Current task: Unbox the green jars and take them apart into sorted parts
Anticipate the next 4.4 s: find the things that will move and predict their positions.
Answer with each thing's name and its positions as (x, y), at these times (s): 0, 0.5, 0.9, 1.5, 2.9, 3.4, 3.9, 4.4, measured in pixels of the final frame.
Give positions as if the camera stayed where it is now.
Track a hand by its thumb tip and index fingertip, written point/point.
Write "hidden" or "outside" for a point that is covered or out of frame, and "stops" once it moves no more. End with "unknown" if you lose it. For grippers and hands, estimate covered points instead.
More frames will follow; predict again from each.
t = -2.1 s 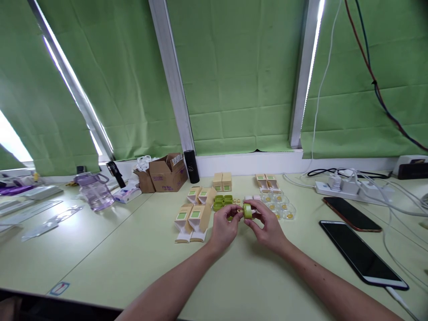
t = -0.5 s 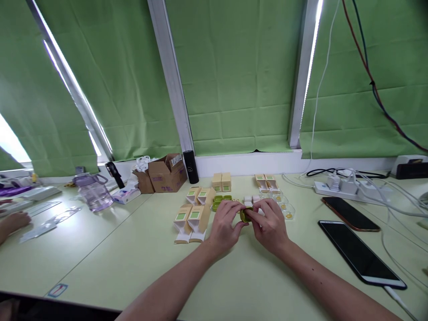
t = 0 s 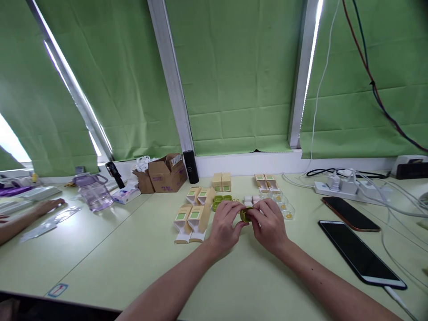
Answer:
green jar lid: (245, 215) (245, 213) (245, 212) (244, 211) (224, 196) (222, 196) (223, 193) (223, 197)
left hand: (246, 220)/(247, 208) (245, 219)/(246, 206) (244, 218)/(245, 205) (242, 217)/(244, 205) (224, 202)/(220, 191) (223, 201)/(218, 190) (222, 195)/(220, 195) (219, 195)/(223, 200)
right hand: (253, 212)/(247, 216) (252, 213)/(248, 217) (252, 213)/(247, 217) (251, 213)/(247, 218) (238, 210)/(236, 212) (239, 208)/(236, 211) (245, 224)/(238, 223) (245, 222)/(240, 222)

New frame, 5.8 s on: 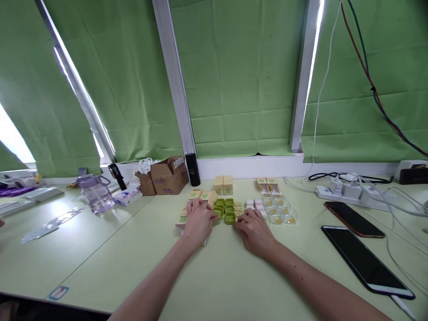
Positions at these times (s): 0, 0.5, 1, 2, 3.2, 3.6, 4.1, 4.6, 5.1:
beige carton with green label: (228, 185) (228, 185) (228, 185) (228, 185) (230, 188) (234, 182) (241, 215) (241, 233) (241, 233)
left hand: (218, 216)/(218, 222) (215, 222)/(215, 230) (216, 220)/(215, 228) (213, 204)/(217, 202) (225, 191)/(229, 184) (231, 184)/(233, 175) (236, 219)/(238, 207) (233, 234)/(237, 216) (226, 233)/(236, 219)
right hand: (241, 228)/(235, 230) (240, 231)/(231, 227) (240, 231)/(230, 226) (238, 247)/(242, 248) (239, 247)/(241, 246) (238, 246)/(240, 243) (258, 233)/(261, 239) (257, 233)/(261, 238) (259, 236)/(263, 243)

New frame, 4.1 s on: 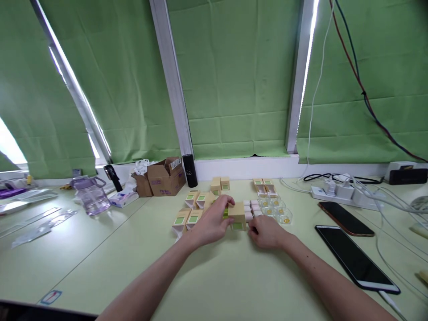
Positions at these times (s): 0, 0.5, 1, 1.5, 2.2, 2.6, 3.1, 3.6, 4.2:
beige carton with green label: (237, 216) (237, 234) (237, 233) (237, 233) (238, 232) (237, 232) (238, 227) (236, 222) (234, 222)
left hand: (232, 220)/(234, 208) (229, 234)/(233, 216) (222, 234)/(232, 219) (222, 230)/(229, 219) (224, 237)/(228, 218) (234, 241)/(230, 221) (238, 240)/(232, 221) (232, 233)/(235, 223) (235, 231)/(237, 222)
right hand: (254, 233)/(256, 239) (253, 234)/(256, 238) (254, 236)/(258, 243) (250, 234)/(255, 243) (254, 229)/(246, 227) (254, 225)/(249, 224) (252, 224)/(250, 220) (246, 232)/(245, 219) (246, 234)/(241, 220)

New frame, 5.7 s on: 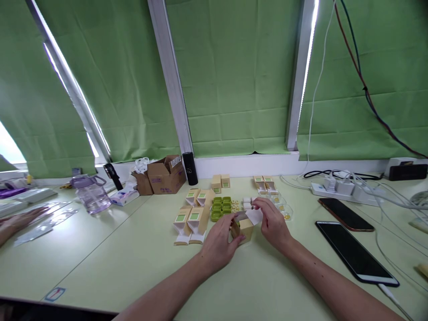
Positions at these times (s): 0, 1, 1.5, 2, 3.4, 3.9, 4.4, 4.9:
beige carton with green label: (244, 227) (241, 226) (240, 224) (240, 225) (223, 206) (224, 202) (231, 211) (242, 210)
clear jar with green lid: hidden (240, 226) (242, 226) (245, 226) (253, 219) (249, 229) stops
left hand: (240, 237)/(238, 216) (238, 237)/(235, 211) (239, 239)/(238, 211) (234, 237)/(241, 211) (224, 210)/(214, 196) (218, 206)/(221, 200) (223, 210)/(228, 203) (231, 217)/(231, 205)
right hand: (265, 214)/(252, 206) (252, 231)/(242, 222) (252, 221)/(249, 225) (246, 224)/(244, 226) (253, 209)/(255, 215) (249, 219)/(250, 223) (245, 218)/(244, 212) (248, 211)/(245, 209)

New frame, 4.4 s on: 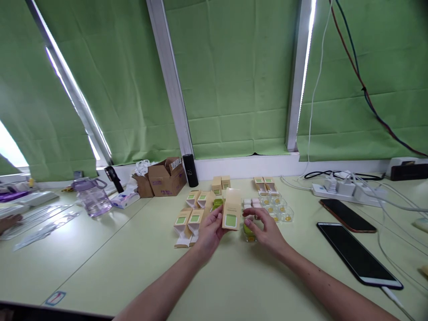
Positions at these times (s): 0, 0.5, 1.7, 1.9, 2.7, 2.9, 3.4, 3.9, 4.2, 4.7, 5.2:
beige carton with green label: (231, 213) (243, 212) (240, 212) (240, 211) (240, 210) (241, 210) (243, 209) (244, 213) (245, 215) (243, 220) (238, 216)
left hand: (223, 213)/(228, 205) (231, 219)/(231, 207) (235, 223)/(232, 210) (237, 228)/(232, 211) (235, 226)/(231, 212) (233, 224)/(232, 212) (233, 221)/(232, 211) (235, 222)/(231, 208) (233, 223)/(232, 209) (235, 217)/(230, 225) (230, 214)/(225, 222)
right hand: (245, 220)/(244, 214) (248, 214)/(246, 211) (243, 218)/(244, 209) (244, 216)/(245, 209) (246, 214)/(246, 210) (247, 212)/(248, 210) (247, 213)/(246, 205) (248, 211)/(248, 206) (246, 212)/(249, 209) (246, 216)/(247, 210) (247, 216)/(252, 221)

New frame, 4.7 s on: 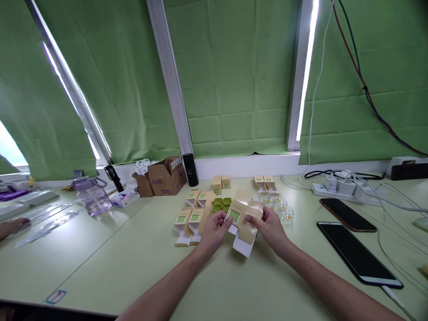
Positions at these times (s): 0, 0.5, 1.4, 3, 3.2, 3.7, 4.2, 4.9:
beige carton with green label: (243, 219) (239, 215) (235, 215) hidden (246, 186) (250, 184) stops
left hand: (235, 216)/(230, 224) (230, 213)/(225, 222) (215, 217)/(227, 215) unknown
right hand: (246, 215)/(247, 209) (247, 215)/(252, 221) (256, 210)/(253, 211) (256, 207)/(254, 212) stops

